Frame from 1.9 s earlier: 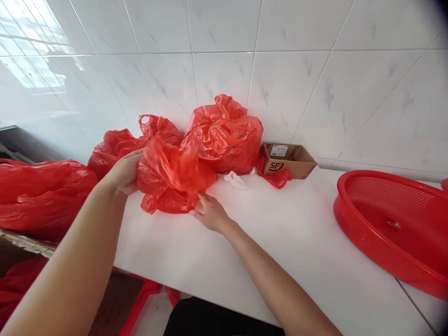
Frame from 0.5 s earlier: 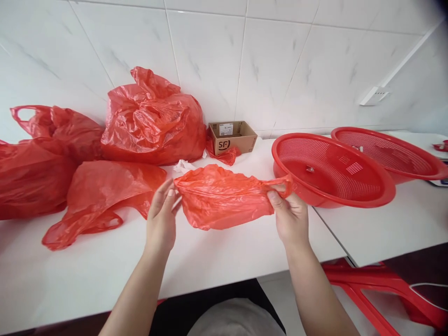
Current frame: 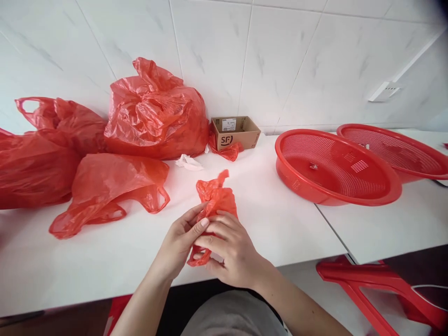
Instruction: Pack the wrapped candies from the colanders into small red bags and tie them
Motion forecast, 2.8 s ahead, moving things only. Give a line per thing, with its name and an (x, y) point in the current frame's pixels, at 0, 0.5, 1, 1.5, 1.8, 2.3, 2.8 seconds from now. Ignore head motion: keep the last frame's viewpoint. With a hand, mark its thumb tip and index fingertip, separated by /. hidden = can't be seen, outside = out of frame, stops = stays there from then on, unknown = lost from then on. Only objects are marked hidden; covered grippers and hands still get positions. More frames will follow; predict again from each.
small red plastic bag: (216, 207) (208, 217) (202, 225) (215, 217) (214, 234) (231, 253) (227, 247)
red plastic colander: (335, 168) (335, 168) (335, 168) (335, 168) (335, 168) (335, 168) (326, 187)
right hand: (202, 251)/(191, 248) (278, 196)/(274, 203) (225, 218)/(216, 212) (245, 216)/(226, 207) (249, 244)/(223, 238) (302, 199)/(305, 169) (291, 209)/(283, 187)

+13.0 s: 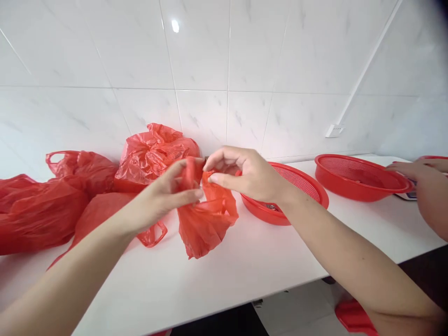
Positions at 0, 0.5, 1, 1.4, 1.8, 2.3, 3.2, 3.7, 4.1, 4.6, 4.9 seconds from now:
small red plastic bag: (204, 215) (214, 257) (210, 238) (207, 232) (215, 229) (219, 252) (217, 237) (210, 238) (215, 248) stops
left hand: (200, 190)/(203, 171) (216, 186)/(211, 203) (208, 188)/(208, 198) (195, 207)/(204, 206) (192, 227)/(201, 221) (212, 213)/(219, 215) (216, 232)/(212, 226) (208, 216)/(199, 214) (209, 224)/(204, 222) stops
right hand: (215, 176)/(208, 174) (222, 192)/(214, 186) (220, 198)/(214, 192) (211, 194)/(201, 189) (231, 188)/(232, 198) (209, 197)/(212, 208) (222, 224)/(217, 211) (210, 238)/(214, 207) (211, 244)/(210, 230) (215, 243)/(210, 237) (210, 246)/(209, 233)

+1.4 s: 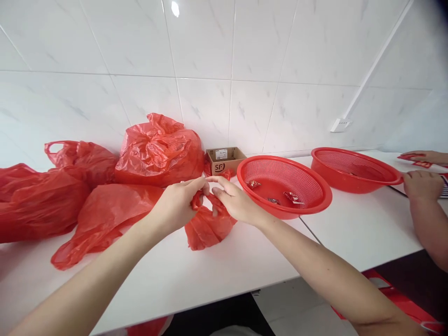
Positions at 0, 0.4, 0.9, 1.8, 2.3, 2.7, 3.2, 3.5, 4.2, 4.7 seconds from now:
small red plastic bag: (209, 224) (216, 222) (221, 244) (219, 230) (212, 230) (216, 240) (216, 240) (215, 240) (214, 240) (220, 251)
left hand: (196, 199)/(205, 199) (194, 219)/(203, 213) (214, 205)/(221, 208) (218, 224)/(213, 218) (210, 209)/(200, 206) (210, 217)/(205, 214) (213, 218)/(208, 216) (211, 218)/(207, 215) (212, 219)/(208, 219) (212, 230)/(208, 221)
right hand: (213, 187)/(202, 181) (233, 181)/(234, 191) (211, 190)/(214, 201) (224, 217)/(219, 203) (212, 230)/(215, 200) (212, 236)/(211, 222) (216, 235)/(210, 229) (211, 238)/(210, 225) (223, 220)/(219, 219) (220, 230)/(214, 226)

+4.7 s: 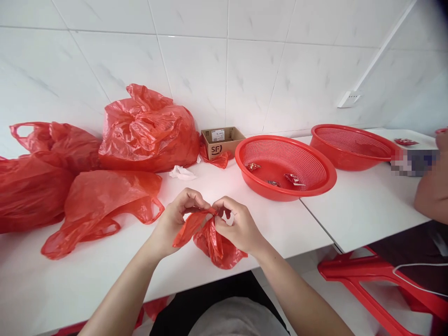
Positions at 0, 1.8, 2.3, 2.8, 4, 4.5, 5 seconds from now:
small red plastic bag: (105, 203) (105, 203) (105, 203) (108, 199) (231, 247) (221, 210) (198, 240)
right hand: (217, 217)/(210, 214) (208, 216)/(207, 218) (204, 221)/(204, 224) (205, 223)/(205, 225) (251, 198)/(250, 197) (258, 205)/(256, 192) (222, 231)/(226, 237)

